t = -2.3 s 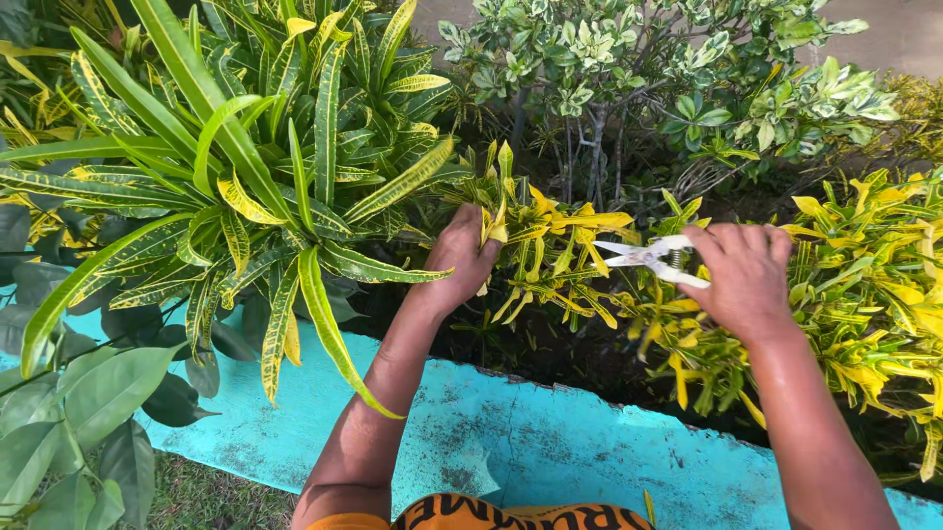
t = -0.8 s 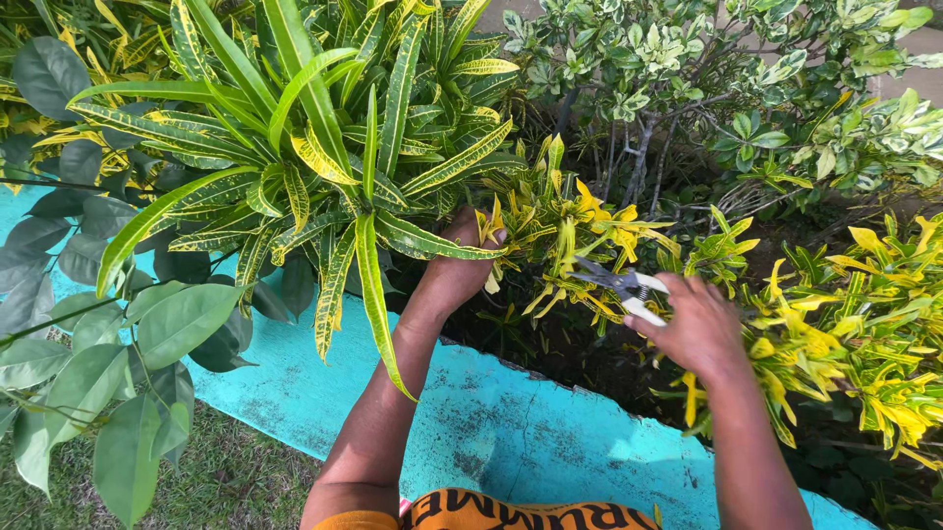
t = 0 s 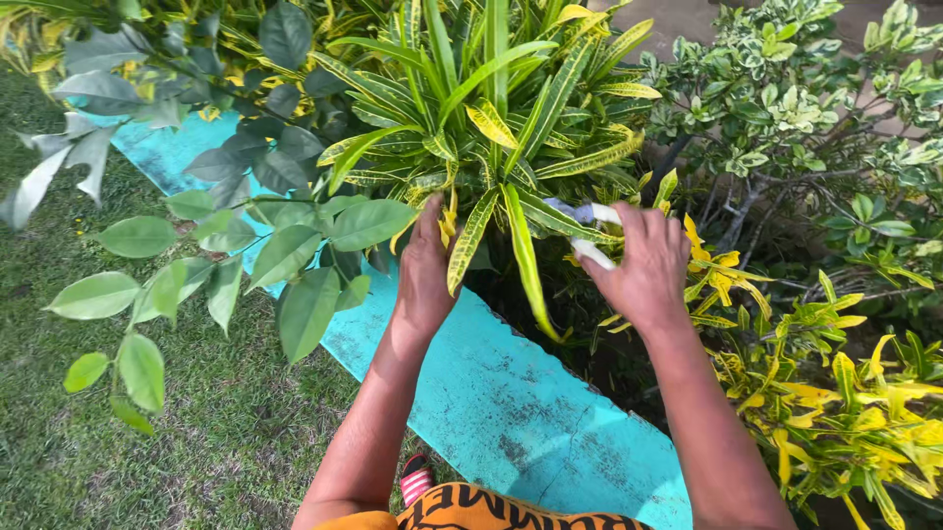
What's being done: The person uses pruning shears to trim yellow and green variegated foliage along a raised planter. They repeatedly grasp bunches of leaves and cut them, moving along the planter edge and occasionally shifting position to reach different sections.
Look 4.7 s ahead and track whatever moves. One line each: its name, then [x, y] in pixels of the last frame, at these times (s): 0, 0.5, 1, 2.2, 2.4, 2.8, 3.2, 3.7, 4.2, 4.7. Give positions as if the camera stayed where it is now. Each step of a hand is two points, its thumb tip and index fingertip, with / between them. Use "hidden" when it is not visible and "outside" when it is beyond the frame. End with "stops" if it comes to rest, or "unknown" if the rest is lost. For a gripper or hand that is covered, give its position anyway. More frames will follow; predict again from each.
white-handled pruning shears: [584, 224] [517, 176] [511, 194] [562, 217] [581, 202] [529, 194] [531, 222] [506, 142] [484, 141] [491, 172]
large bunch of croton cuttings: [448, 218] [450, 143] [436, 128] [420, 135] [434, 130] [468, 116] [465, 131] [387, 132] [400, 111] [376, 103]
left hand: [458, 242]/[441, 193] [463, 156]/[453, 123] [462, 171]/[442, 118] [448, 156]/[437, 120] [461, 164]/[456, 128] [491, 179]/[475, 141] [491, 177]/[486, 149] [399, 179]/[374, 154] [429, 146]/[405, 114] [410, 140]/[389, 108]
right hand: [580, 257]/[613, 205] [538, 218]/[554, 151] [530, 232]/[544, 163] [559, 255]/[596, 213] [573, 240]/[613, 208] [530, 228]/[558, 175] [548, 239]/[563, 215] [523, 181]/[538, 119] [506, 157]/[503, 104] [521, 194]/[530, 152]

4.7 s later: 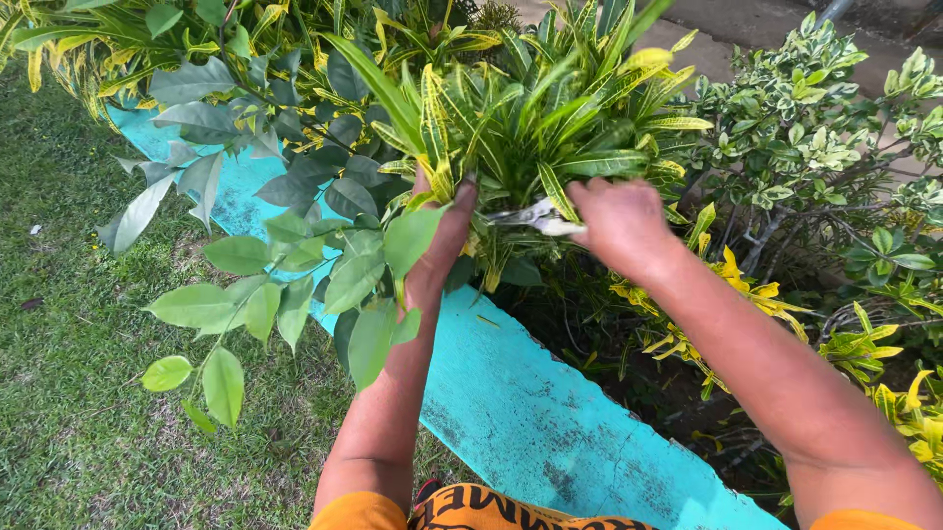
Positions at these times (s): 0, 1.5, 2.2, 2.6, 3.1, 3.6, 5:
white-handled pruning shears: [542, 216] [555, 183] [539, 198] [591, 207] [546, 187] [536, 195] [628, 197]
large bunch of croton cuttings: [436, 150] [518, 115] [517, 109] [473, 98] [501, 106] [501, 85] [473, 92]
left hand: [467, 186]/[448, 155] [529, 169]/[490, 101] [525, 150]/[508, 101] [498, 144]/[486, 110] [512, 153]/[495, 100] [523, 133]/[501, 78] [487, 129]/[464, 80]
right hand: [572, 239]/[582, 198] [581, 206]/[598, 168] [558, 221]/[574, 185] [605, 240]/[632, 197] [560, 213]/[574, 174] [565, 229]/[571, 165] [622, 233]/[660, 197]

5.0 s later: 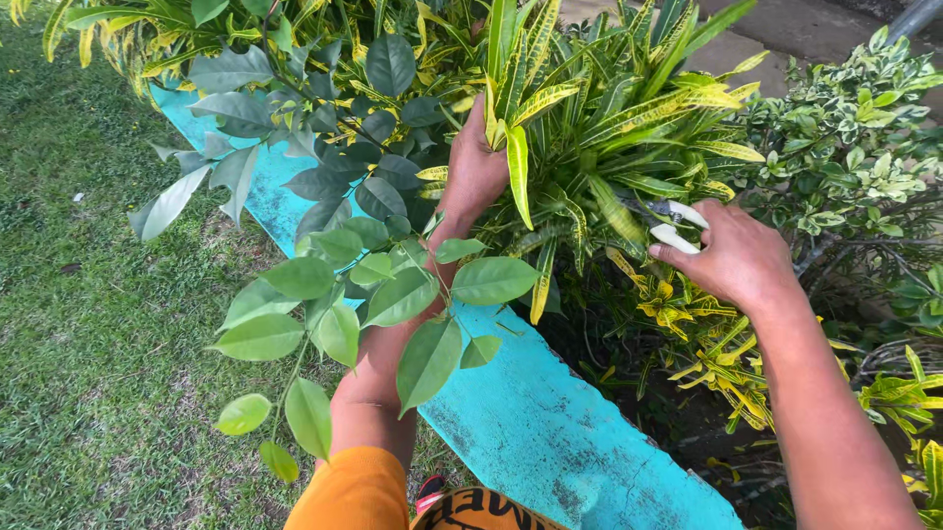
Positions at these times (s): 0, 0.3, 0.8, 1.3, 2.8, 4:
white-handled pruning shears: [663, 219] [626, 186] [673, 196] [623, 167] [618, 186] [666, 177]
large bunch of croton cuttings: [513, 100] [558, 97] [563, 74] [594, 88] [563, 77] [553, 80]
left hand: [523, 138]/[505, 88] [571, 160]/[535, 75] [563, 117]/[534, 62] [591, 147]/[564, 78] [572, 122]/[571, 85] [565, 126]/[567, 97]
right hand: [654, 256]/[697, 222] [625, 225]/[670, 179] [669, 234]/[711, 205] [622, 204]/[650, 159] [624, 213]/[645, 191] [655, 211]/[698, 173]

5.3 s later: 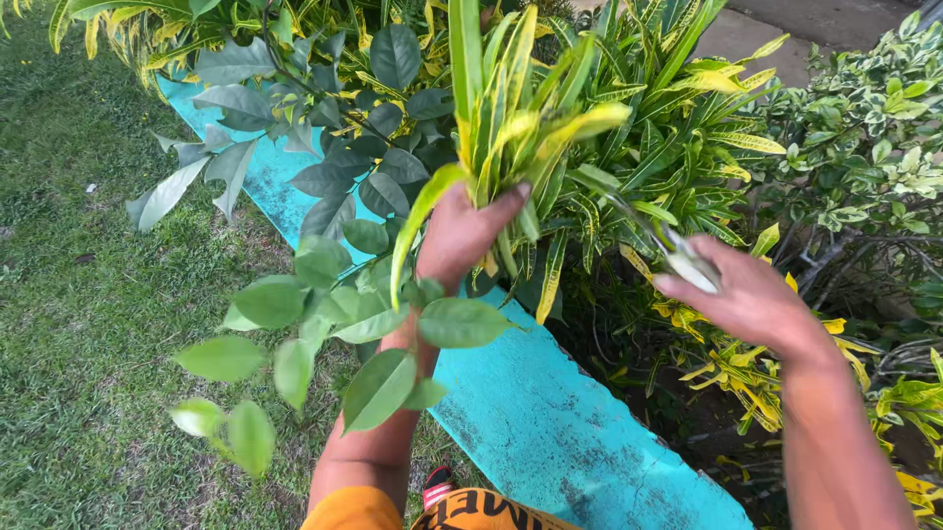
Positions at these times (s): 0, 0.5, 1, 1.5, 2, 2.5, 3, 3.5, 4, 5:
white-handled pruning shears: [681, 258] [581, 285] [567, 314] [562, 299] [486, 232] [469, 240] [479, 259] [482, 273] [488, 283] [492, 157]
large bunch of croton cuttings: [498, 147] [485, 205] [495, 226] [478, 244] [342, 273] [359, 198] [399, 183] [399, 194] [340, 183] [412, 97]
branch with broad green leaves: [324, 324] [324, 324] [324, 324] [324, 324] [169, 286] [341, 139] [341, 139] [341, 139] [341, 139] [299, 9]
left hand: [524, 191]/[524, 166] [500, 259]/[499, 242] [510, 282]/[507, 273] [479, 311]/[472, 291] [363, 293]/[344, 285] [388, 228]/[385, 213] [419, 212]/[415, 195] [419, 226]/[417, 209] [371, 203]/[368, 188] [439, 123]/[434, 105]
right hand: [666, 290]/[688, 271] [585, 298]/[584, 312] [566, 304]/[555, 325] [546, 310]/[557, 309] [503, 262]/[532, 226] [474, 250]/[480, 210] [489, 280]/[498, 248] [492, 291]/[504, 262] [496, 310]/[522, 268] [507, 179]/[511, 136]

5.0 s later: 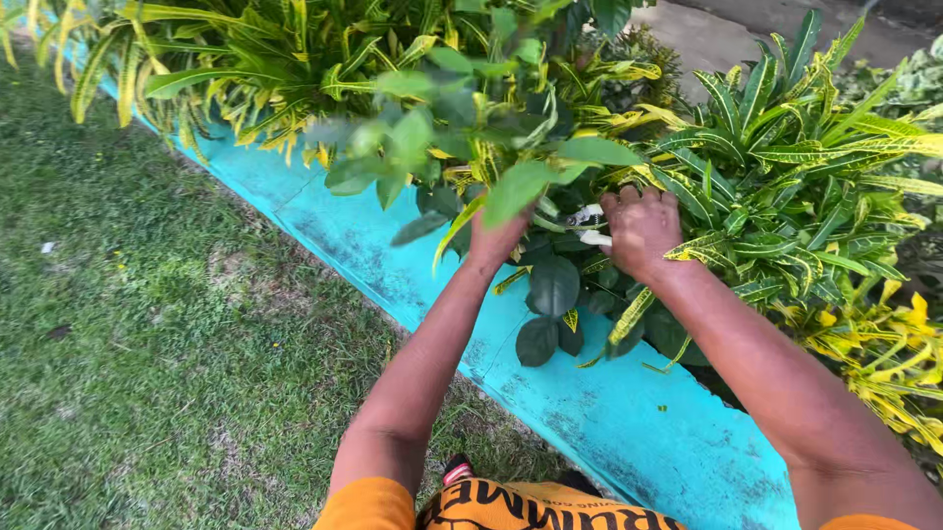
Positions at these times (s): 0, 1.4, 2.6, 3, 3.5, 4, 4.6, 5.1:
white-handled pruning shears: [586, 225] [432, 305] [705, 295] [891, 410] [760, 304] [812, 256] [805, 283] [735, 305]
large bunch of croton cuttings: [501, 169] [297, 288] hidden hidden hidden hidden hidden hidden
branch with broad green leaves: [464, 125] [212, 241] hidden hidden hidden hidden hidden hidden
small handful of croton clippings: hidden hidden hidden hidden [738, 250] [660, 205] [621, 224] [696, 311]
left hand: [535, 196]/[524, 175] [333, 318]/[329, 310] [584, 297]/[569, 229] [710, 344]/[705, 215] [742, 261]/[753, 243] [679, 213]/[668, 208] [627, 239]/[615, 229] [688, 313]/[707, 288]
right hand: [605, 248]/[608, 204] [445, 332]/[461, 291] [691, 327]/[751, 280] [870, 435]/outside [763, 341]/[801, 312] [818, 304]/[870, 243] [865, 326]/[864, 239] [783, 326]/[778, 294]

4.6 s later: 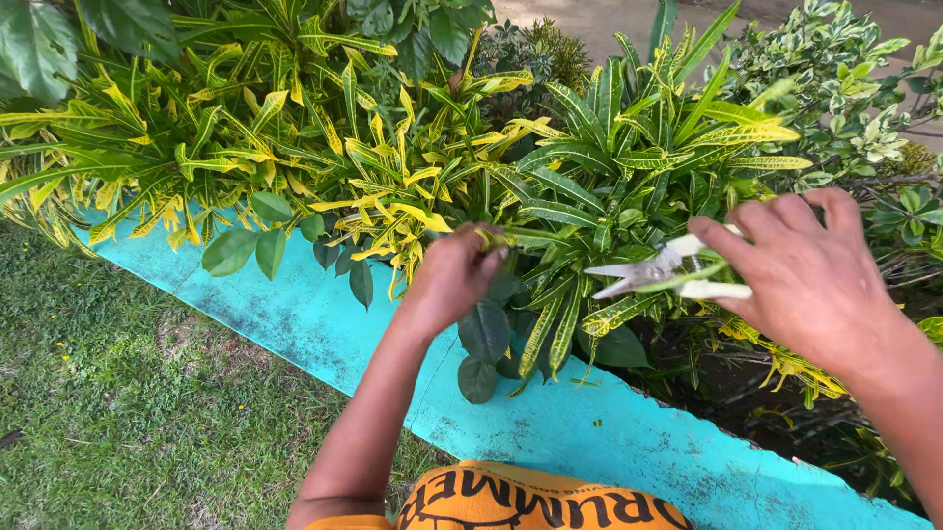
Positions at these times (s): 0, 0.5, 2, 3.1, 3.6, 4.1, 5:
white-handled pruning shears: [663, 271] [615, 297] [712, 174] [701, 183] [646, 177] [867, 229] [746, 192]
small handful of croton clippings: [494, 240] [571, 315] [652, 139] [521, 119] [602, 138] [620, 117] [674, 107]
left hand: [500, 254]/[491, 245] [565, 318]/[577, 291] [647, 155]/[632, 141] [513, 139]/[505, 130] [614, 156]/[604, 148] [627, 139]/[623, 128] [680, 133]/[662, 119]
right hand: [720, 303]/[702, 222] [661, 309]/[649, 281] [717, 215]/[758, 165] [726, 218]/[756, 153] [666, 212]/[686, 175] [839, 267]/[886, 222] [751, 220]/[766, 192]

